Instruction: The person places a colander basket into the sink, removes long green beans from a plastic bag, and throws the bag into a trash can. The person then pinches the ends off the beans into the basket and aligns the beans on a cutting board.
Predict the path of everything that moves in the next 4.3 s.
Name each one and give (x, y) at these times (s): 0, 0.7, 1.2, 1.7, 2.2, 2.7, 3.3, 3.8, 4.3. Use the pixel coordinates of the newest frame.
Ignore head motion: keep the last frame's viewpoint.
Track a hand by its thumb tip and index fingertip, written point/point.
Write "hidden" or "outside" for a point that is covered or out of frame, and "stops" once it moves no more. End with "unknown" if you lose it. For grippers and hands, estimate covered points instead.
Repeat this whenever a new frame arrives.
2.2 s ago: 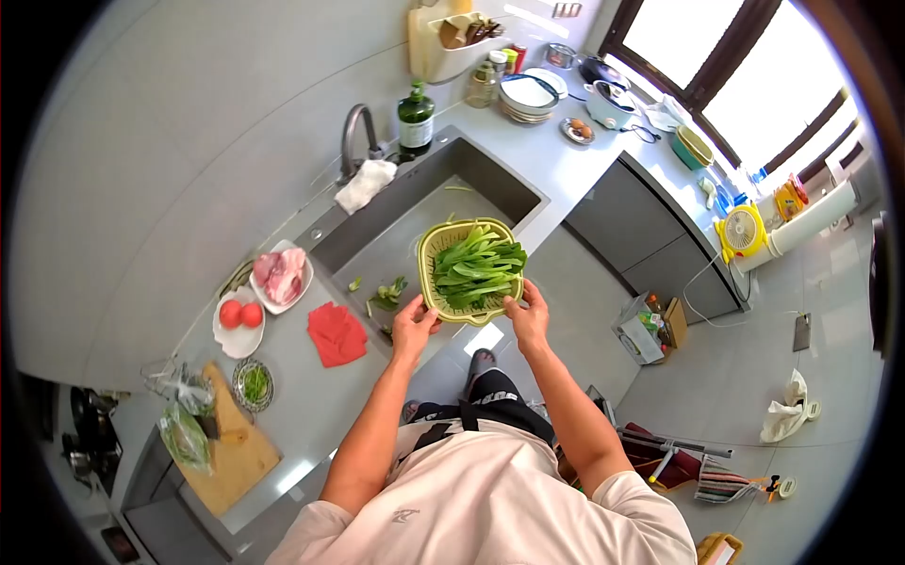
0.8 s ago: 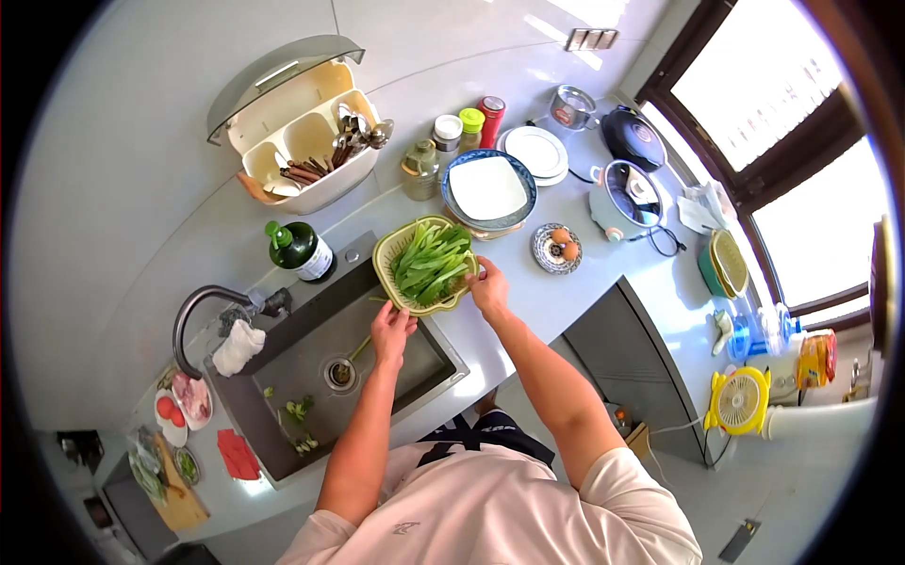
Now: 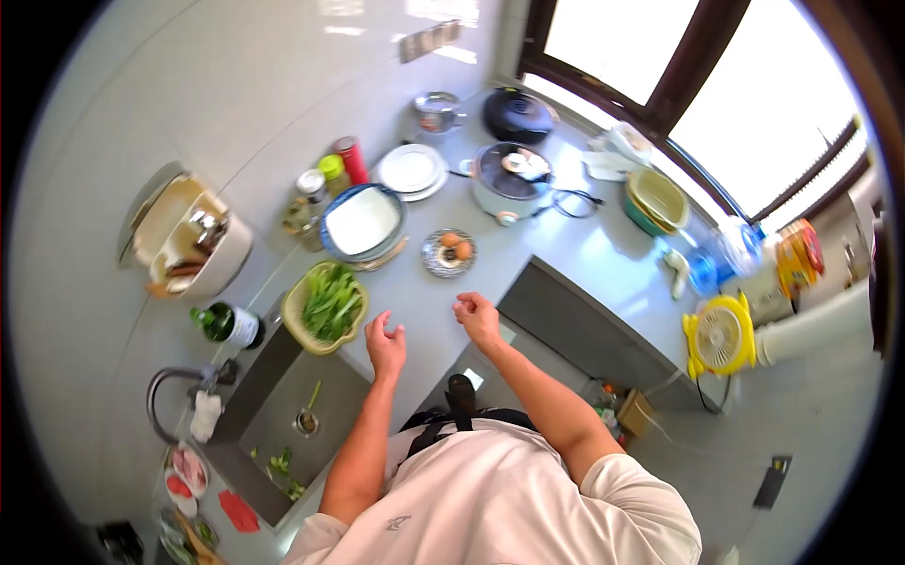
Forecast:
large yellow-green colander basket: (658, 196) (658, 196) (658, 196) (659, 197) (660, 177) (579, 204) (339, 446) (270, 484) (267, 461)
left hand: (398, 328)/(387, 312) (582, 283)/(581, 272) (639, 217)/(632, 207) (628, 194)/(620, 191) (628, 182)/(622, 178) (547, 250)/(534, 245) (349, 500)/(337, 498) (288, 524)/(283, 523) (272, 497)/(271, 496)
right hand: (455, 306)/(458, 300) (626, 291)/(625, 290) (680, 235)/(681, 236) (675, 221)/(681, 226) (681, 209)/(687, 209) (623, 228)/(625, 219) (398, 437)/(397, 416) (300, 476)/(298, 461) (290, 453)/(291, 442)

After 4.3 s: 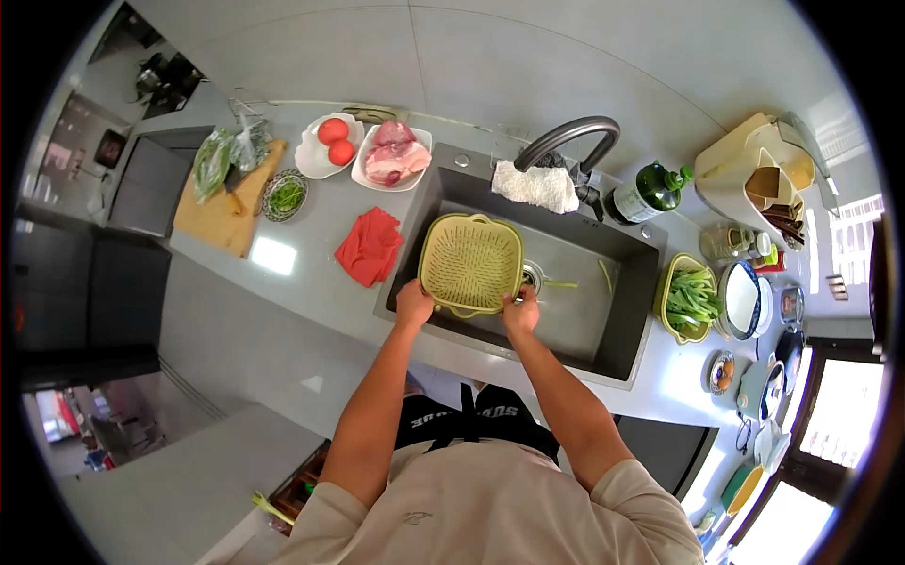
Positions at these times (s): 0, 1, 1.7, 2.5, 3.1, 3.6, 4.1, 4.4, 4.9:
patterned bowl of chopped green peppers: (284, 195) (284, 195) (284, 195) (282, 194) (273, 168) (286, 128) (293, 128) (298, 126) (301, 122)
left hand: (429, 289)/(425, 286) (285, 271)/(283, 257) (246, 231)/(249, 223) (249, 211)/(257, 202) (247, 186)/(252, 179) (253, 159)/(256, 151) (251, 149)/(255, 139) (266, 147)/(270, 132) (258, 145)/(264, 139)
right hand: (503, 294)/(515, 290) (318, 270)/(324, 251) (262, 226)/(269, 217) (293, 217)/(300, 214) (277, 188)/(281, 188) (286, 150)/(290, 151) (287, 148)/(288, 148) (288, 144)/(292, 144) (279, 146)/(290, 144)

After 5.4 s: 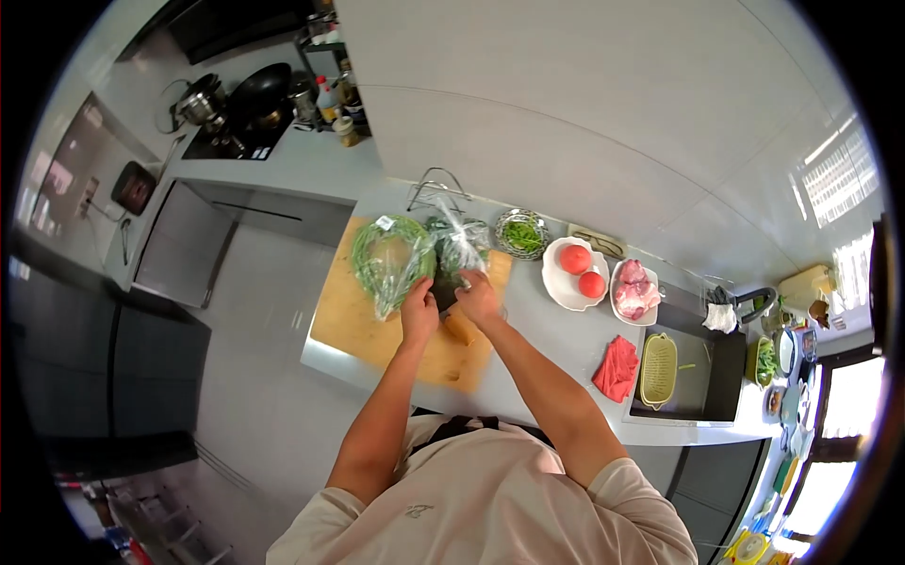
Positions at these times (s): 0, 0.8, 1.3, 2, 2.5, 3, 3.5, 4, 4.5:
bunch of long green beans: (393, 258) (393, 268) (395, 281) (392, 308) (395, 297) (405, 295) (396, 310) (389, 319) (398, 322)
clear plastic bag with white label: (393, 263) (395, 272) (399, 284) (393, 310) (396, 297) (408, 290) (402, 303) (399, 307) (412, 308)
left hand: (429, 294)/(429, 280) (383, 315)/(384, 299) (385, 319)/(374, 308) (375, 337)/(364, 309) (371, 328)/(357, 298) (365, 291)/(370, 273) (373, 302)/(377, 277) (393, 285)/(393, 268) (402, 282)/(404, 268)
right hand: (459, 288)/(461, 269) (420, 310)/(417, 293) (415, 332)/(429, 321) (445, 310)/(452, 297) (454, 302)/(454, 302) (451, 296)/(450, 290) (418, 286)/(429, 276) (415, 269)/(419, 262) (458, 274)/(461, 261)

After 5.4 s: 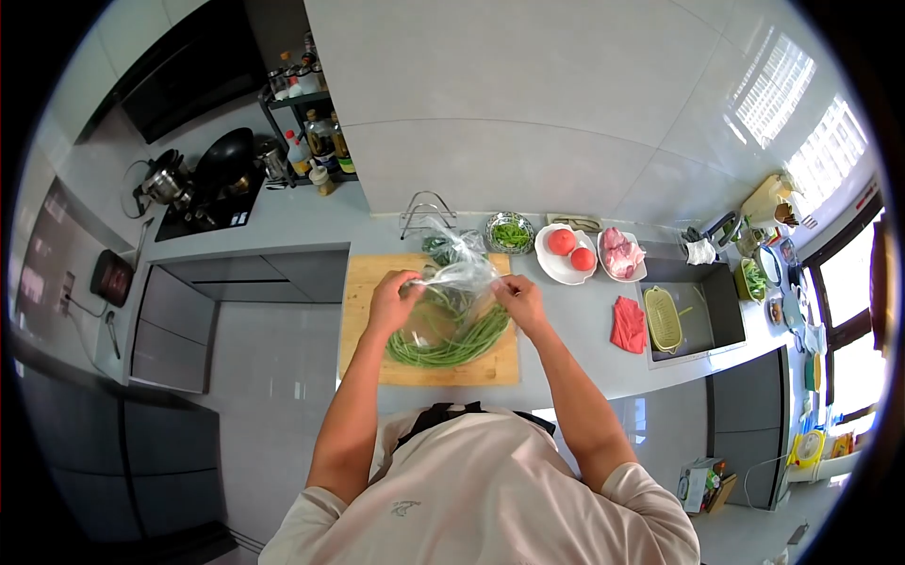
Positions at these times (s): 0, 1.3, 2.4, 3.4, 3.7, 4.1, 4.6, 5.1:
bunch of long green beans: (448, 325) (420, 316) stops
clear plastic bag with white label: (450, 305) (428, 314) (425, 313) (428, 317) (417, 315) (413, 316) (427, 318) (429, 317)
left hand: (416, 282)/(413, 273) (382, 288)/(378, 267) (371, 298)/(373, 300) (431, 317)/(433, 319) (440, 330)/(441, 329) (432, 328)/(431, 327) (434, 363)/(426, 362) (420, 357)/(411, 338)
right hand: (498, 286)/(499, 284) (449, 310)/(450, 302) (525, 282)/(530, 282) (532, 318)/(526, 310) (483, 319)/(471, 297) (471, 323)/(471, 321) (527, 281)/(524, 278) (502, 320)/(496, 313)

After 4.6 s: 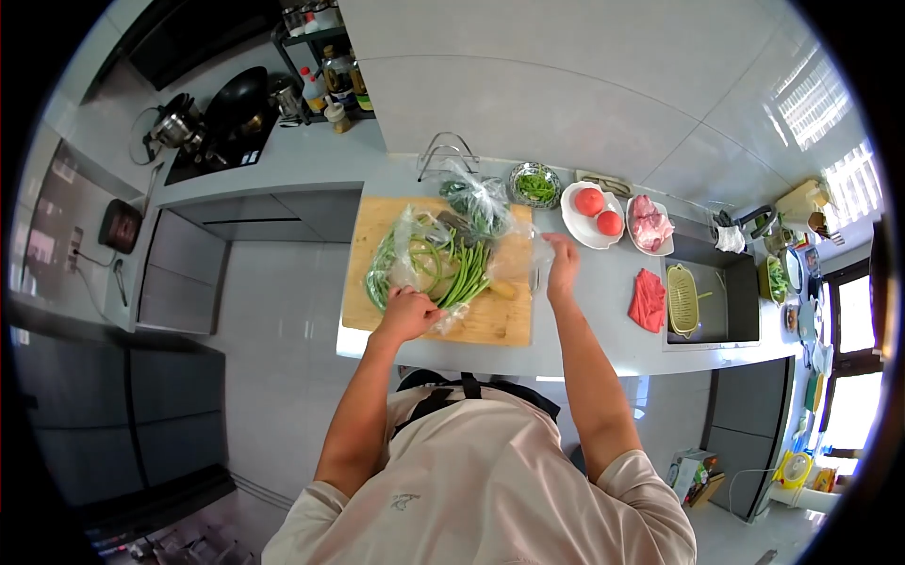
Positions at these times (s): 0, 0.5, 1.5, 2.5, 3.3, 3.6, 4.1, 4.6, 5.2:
bunch of long green beans: (428, 270) (428, 270) (435, 263) (414, 237) (429, 229) (421, 255) (452, 212) (533, 217) (581, 301)
clear plastic bag with white label: (438, 268) (440, 267) (451, 266) (477, 243) (479, 242) (484, 245) (464, 262) (468, 261) (454, 277)
left hand: (441, 317)/(433, 315) (427, 309)/(419, 289) (460, 286)/(459, 278) (407, 186)/(401, 184) (381, 148)/(379, 160) (395, 184)/(393, 188) (468, 275)/(460, 210) (479, 234)/(481, 207) (544, 289)/(550, 284)
right hand: (550, 239)/(547, 235) (518, 278)/(512, 270) (487, 287)/(483, 279) (496, 272)/(493, 270) (503, 273)/(503, 264) (458, 271)/(477, 221) (444, 215)/(445, 194) (576, 196)/(590, 176) (634, 294)/(640, 287)

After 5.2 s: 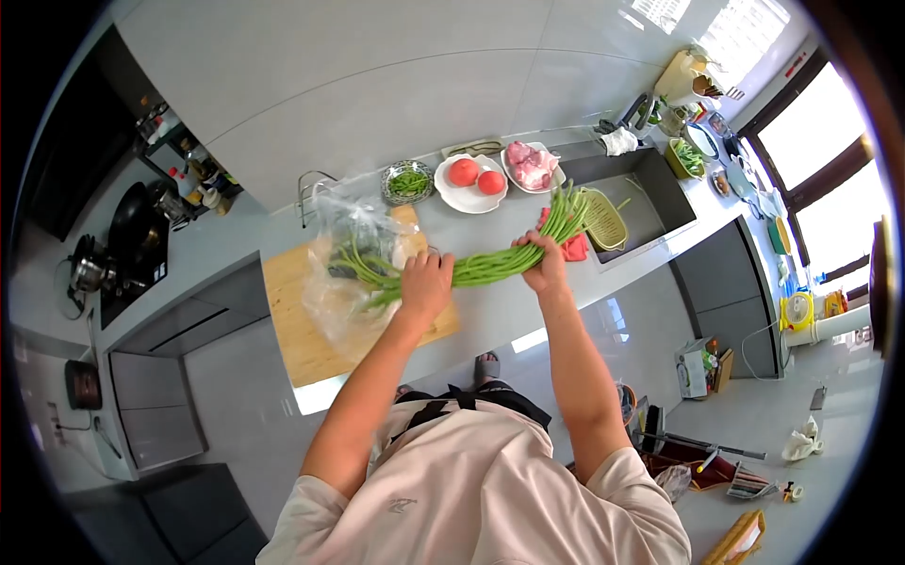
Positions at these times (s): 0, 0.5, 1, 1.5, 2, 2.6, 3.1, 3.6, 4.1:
bunch of long green beans: (478, 267) (498, 287) (488, 287) stops
clear plastic bag with white label: (349, 292) (349, 292) (383, 300) (347, 309) (322, 311) (320, 329) (321, 295) (521, 239) (653, 346)
left hand: (442, 272)/(445, 265) (481, 304)/(471, 271) (364, 303)/(338, 287) (307, 309)/(306, 314) (262, 329)/(262, 328) (284, 325)/(289, 321) (298, 287)/(303, 275) (525, 234)/(529, 224) (656, 340)/(670, 334)
right hand: (532, 236)/(536, 227) (543, 252)/(553, 245) (424, 274)/(419, 266) (370, 300)/(365, 293) (351, 275)/(363, 246) (310, 338)/(297, 330) (312, 313)/(315, 270) (538, 265)/(545, 239) (674, 351)/(683, 344)

